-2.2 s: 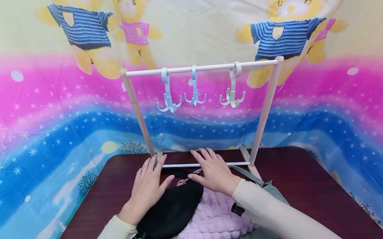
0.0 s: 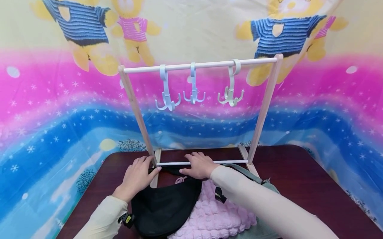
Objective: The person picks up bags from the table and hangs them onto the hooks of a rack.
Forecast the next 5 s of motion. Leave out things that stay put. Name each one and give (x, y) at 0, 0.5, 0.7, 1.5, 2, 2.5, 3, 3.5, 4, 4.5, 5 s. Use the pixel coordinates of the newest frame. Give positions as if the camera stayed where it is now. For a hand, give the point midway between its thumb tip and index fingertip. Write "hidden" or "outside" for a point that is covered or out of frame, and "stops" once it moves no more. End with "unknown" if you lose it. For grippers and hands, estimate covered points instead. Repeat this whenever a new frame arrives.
left hand: (157, 163) (153, 162) (152, 163) (149, 170) (147, 173) (146, 174) (146, 175) (145, 174) (141, 177) stops

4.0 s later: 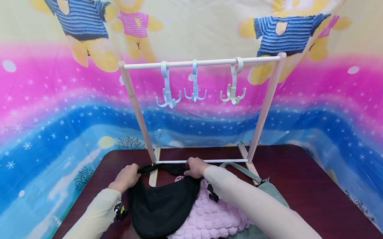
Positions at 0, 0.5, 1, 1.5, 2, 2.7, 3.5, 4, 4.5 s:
left hand: (141, 176) (140, 176) (138, 176) (138, 175) (136, 175) (136, 175) (134, 173) (134, 171) (134, 168)
right hand: (187, 171) (188, 172) (188, 172) (189, 172) (189, 171) (192, 169) (192, 167) stops

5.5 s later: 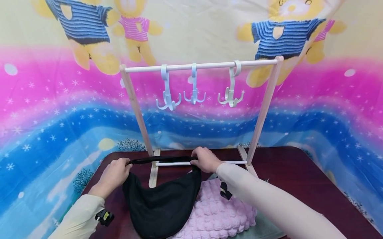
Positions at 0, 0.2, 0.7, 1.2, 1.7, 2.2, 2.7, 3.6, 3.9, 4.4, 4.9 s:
black shoulder bag: (162, 204) (161, 204) (161, 203) (162, 202) (162, 199) (162, 197) (163, 196) (165, 193) (165, 192) stops
left hand: (133, 167) (133, 165) (132, 163) (133, 161) (132, 157) (133, 155) (132, 153) (132, 150) (131, 148) stops
right hand: (192, 162) (192, 160) (192, 159) (193, 156) (193, 153) (194, 151) (195, 147) (197, 144) (198, 142) stops

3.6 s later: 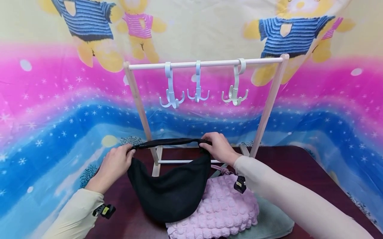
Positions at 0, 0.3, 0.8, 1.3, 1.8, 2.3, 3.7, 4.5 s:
black shoulder bag: (169, 193) (169, 191) (170, 190) (170, 189) (170, 186) (171, 182) (173, 174) (173, 171)
left hand: (135, 149) (135, 147) (135, 147) (134, 145) (133, 145) (133, 145) (135, 138) (133, 135)
right hand: (201, 144) (202, 142) (203, 141) (204, 140) (203, 138) (205, 135) (208, 126) (209, 121)

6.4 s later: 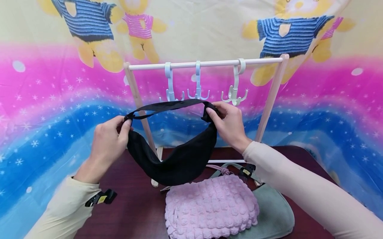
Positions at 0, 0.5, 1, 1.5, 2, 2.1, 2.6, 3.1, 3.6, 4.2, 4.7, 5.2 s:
black shoulder bag: (172, 165) (171, 162) (168, 160) (165, 158) (164, 159) (164, 159) (165, 161) (166, 163) (167, 164) (169, 166) stops
left hand: (131, 123) (130, 118) (128, 115) (125, 112) (126, 114) (127, 114) (130, 117) (133, 120) (135, 122) (136, 124) (137, 126) (139, 128)
right hand: (209, 108) (208, 103) (205, 102) (201, 102) (197, 104) (196, 105) (196, 108) (197, 110) (197, 112) (198, 113) stops

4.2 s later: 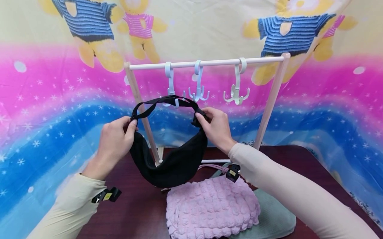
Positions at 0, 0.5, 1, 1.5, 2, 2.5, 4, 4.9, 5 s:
black shoulder bag: (169, 165) (169, 166) (170, 167) (172, 168) (173, 169) (174, 169) (175, 172) stops
left hand: (137, 124) (138, 126) (139, 128) (142, 129) (142, 130) (144, 132) (147, 134) stops
right hand: (198, 113) (198, 114) (198, 115) (200, 117) (201, 117) (201, 119) (202, 124) (201, 128) (201, 128)

